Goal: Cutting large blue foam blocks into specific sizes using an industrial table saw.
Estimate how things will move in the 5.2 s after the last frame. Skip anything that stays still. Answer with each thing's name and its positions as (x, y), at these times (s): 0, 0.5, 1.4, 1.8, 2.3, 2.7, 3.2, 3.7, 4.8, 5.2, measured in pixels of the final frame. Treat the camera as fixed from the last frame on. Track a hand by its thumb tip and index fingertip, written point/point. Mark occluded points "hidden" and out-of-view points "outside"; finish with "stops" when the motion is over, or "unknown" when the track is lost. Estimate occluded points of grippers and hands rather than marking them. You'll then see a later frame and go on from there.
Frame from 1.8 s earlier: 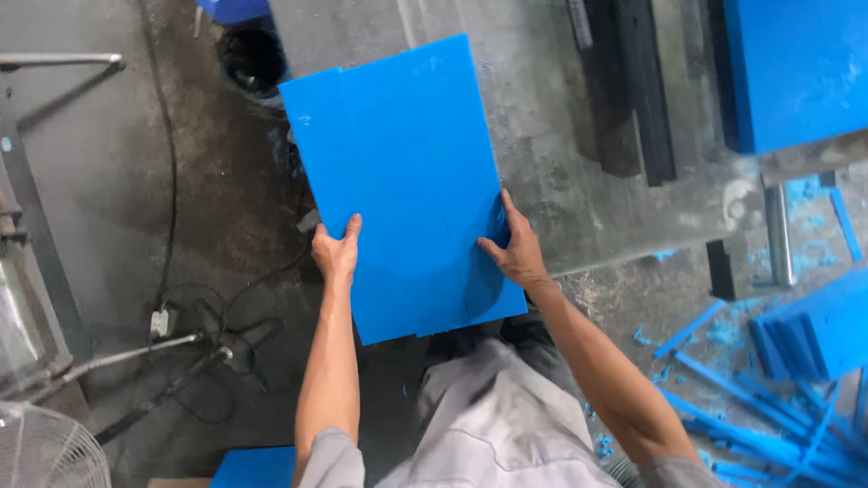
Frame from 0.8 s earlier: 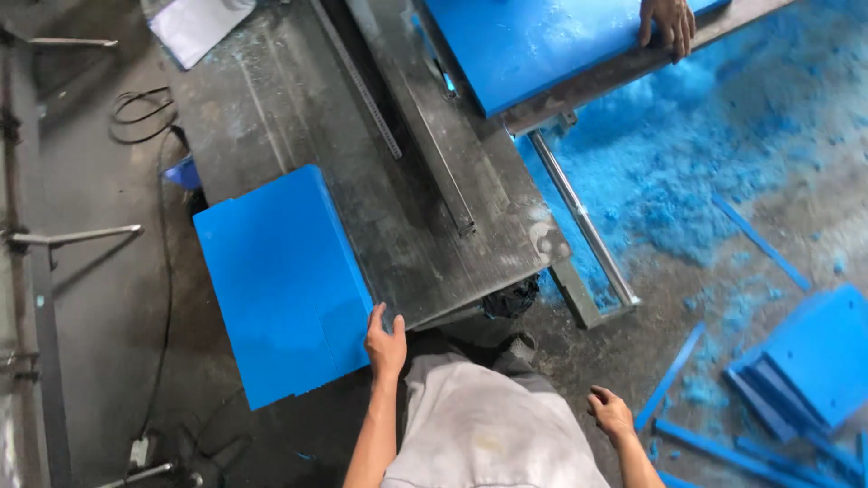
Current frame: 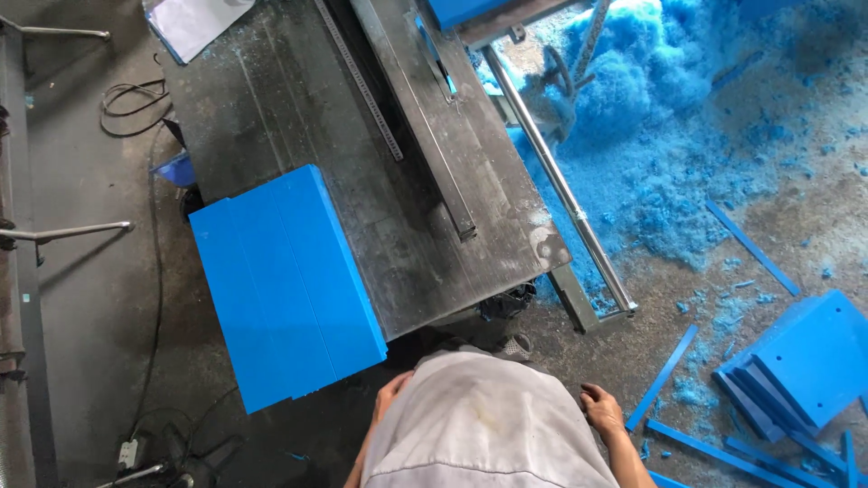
left hand: (410, 378)/(412, 372) (408, 397)/(409, 394) (340, 311)/(337, 303) (342, 309)/(314, 297) (341, 315)/(320, 302) (344, 329)/(318, 317) (339, 330)/(311, 316) (336, 326)/(306, 312) stops
right hand: (581, 392)/(580, 382) (578, 390)/(579, 380) (559, 380)/(562, 371) (550, 368)/(553, 357) (558, 358)/(560, 350) (585, 339)/(586, 336) (587, 347)/(587, 342) (593, 344)/(592, 337) (587, 343)/(586, 336) (587, 348)/(586, 341)

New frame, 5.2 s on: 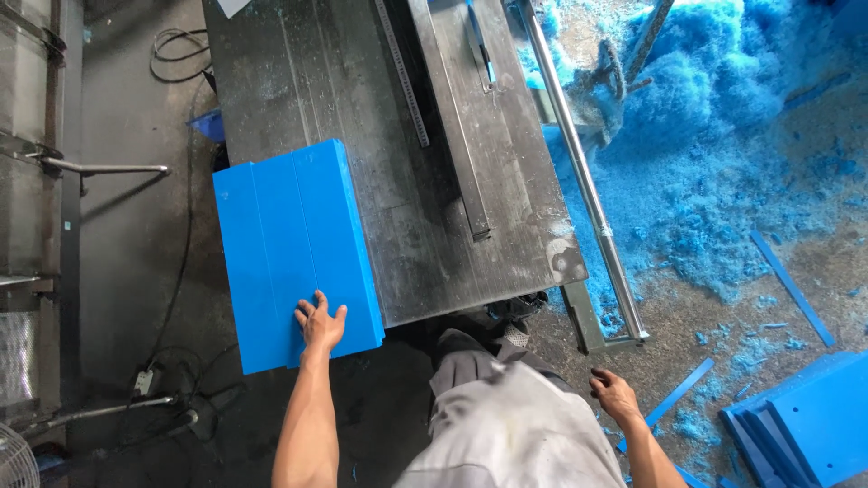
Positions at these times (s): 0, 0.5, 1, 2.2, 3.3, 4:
left hand: (345, 307)/(316, 290) (344, 309)/(316, 290) (344, 309)/(314, 290) (343, 309)/(313, 290) (341, 311)/(311, 294) (387, 263)/(378, 253)

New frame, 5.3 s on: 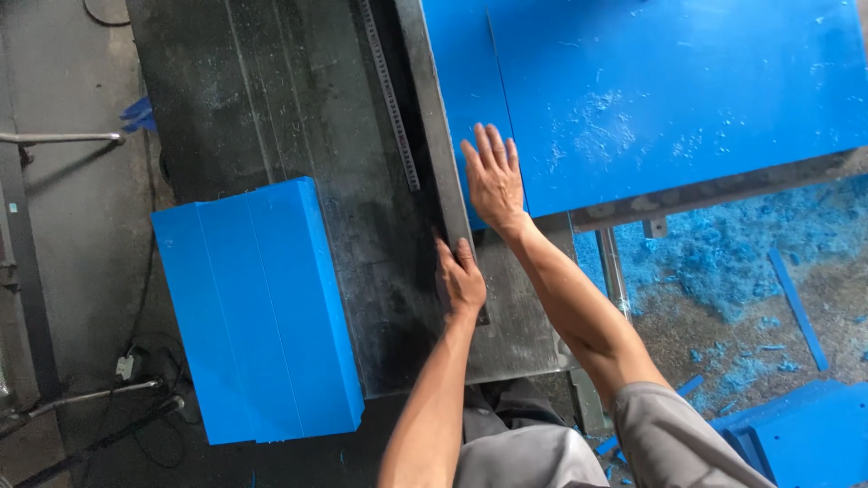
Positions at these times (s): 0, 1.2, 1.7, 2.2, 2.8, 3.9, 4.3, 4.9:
blue foam strip: (471, 108) (490, 188) (510, 313) (529, 419) (269, 398) (197, 320) (194, 308) (211, 324)
left hand: (463, 242)/(436, 230) (458, 233)/(439, 222) (447, 220)/(427, 208) (267, 333)/(251, 319) (211, 307)/(225, 292) (200, 314)/(213, 296) (200, 360)/(220, 334) (248, 371)/(207, 361)
right hand: (469, 165)/(467, 141) (488, 281)/(485, 252) (485, 378)/(515, 344) (533, 459)/(587, 401) (310, 427)/(341, 361) (231, 387)/(235, 331) (241, 412)/(263, 359) (434, 393)/(441, 369)

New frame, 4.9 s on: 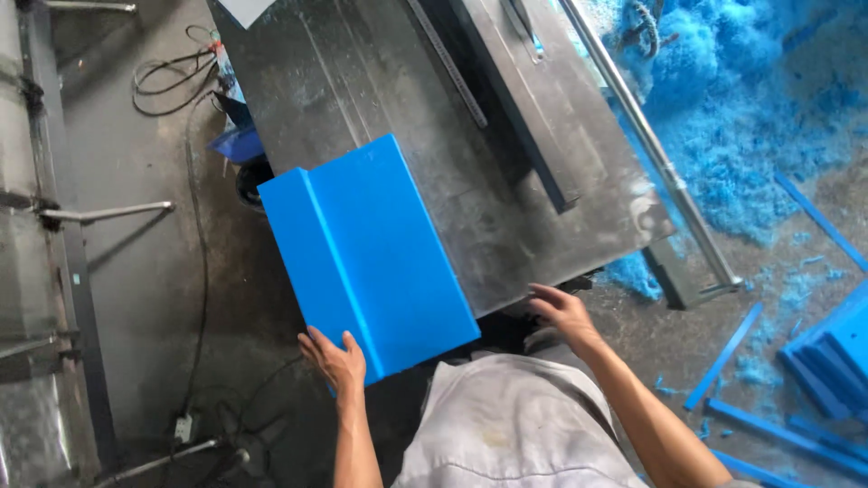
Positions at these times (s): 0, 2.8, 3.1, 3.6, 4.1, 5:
right hand: (533, 303)/(531, 288) (615, 343)/(617, 333) (636, 318)/(634, 311) (652, 204)/(658, 190) (634, 198)/(640, 188) (645, 193)/(650, 185)

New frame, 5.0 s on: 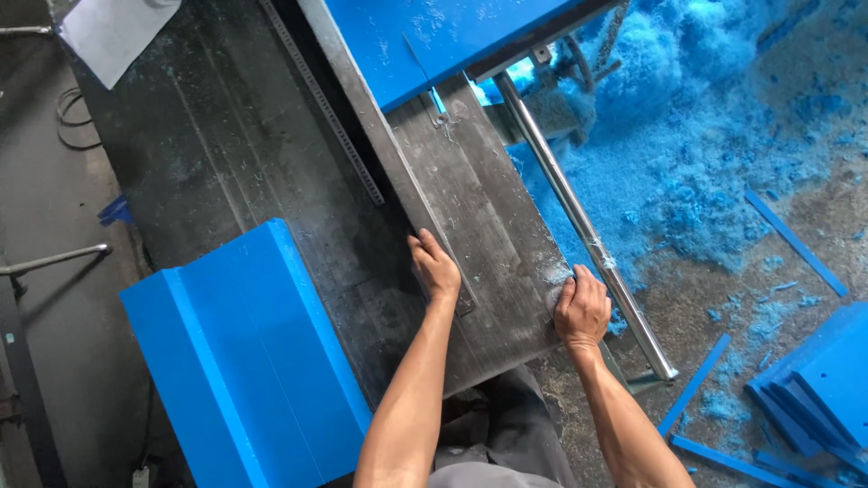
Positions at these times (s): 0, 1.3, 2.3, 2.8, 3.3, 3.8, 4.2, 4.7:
blue foam strip: (380, 52) (380, 52) (373, 93) (393, 121) (427, 170) (492, 301) (507, 383) outside
left hand: (424, 232)/(415, 233) (421, 232)/(421, 234) (427, 238)/(424, 239) (421, 237)/(419, 234) (413, 226)/(411, 226) (409, 215)/(408, 214) (262, 347)/(233, 340) (209, 383)/(209, 379)
right hand: (569, 279)/(577, 266) (563, 282)/(571, 266) (410, 170)/(404, 139) (427, 211)/(418, 182) (456, 265)/(446, 236) (493, 382)/(500, 338) (508, 395)/(536, 337) outside/(475, 424)

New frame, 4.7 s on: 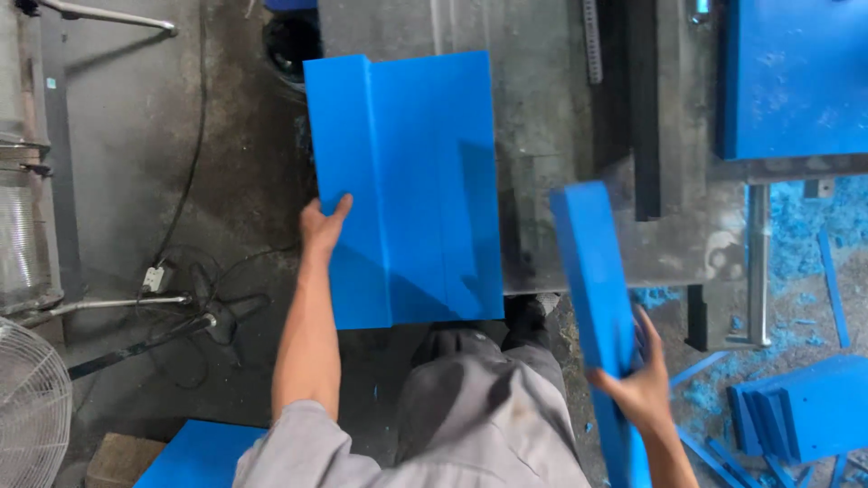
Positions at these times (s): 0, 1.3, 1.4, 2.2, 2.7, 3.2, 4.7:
blue foam strip: (605, 336) (416, 187) stops
left hand: (349, 198)/(338, 197) (351, 209)/(349, 204) (349, 214)/(352, 211) (416, 221)/(375, 218) (428, 221)/(378, 219) (425, 216)/(377, 212) (423, 216)/(378, 212)
right hand: (589, 371)/(639, 312) (499, 262)/(510, 229) (558, 279)/(573, 255) (751, 251)/(764, 244) (746, 224)/(735, 232) (754, 222)/(741, 231) (757, 221)/(742, 232)

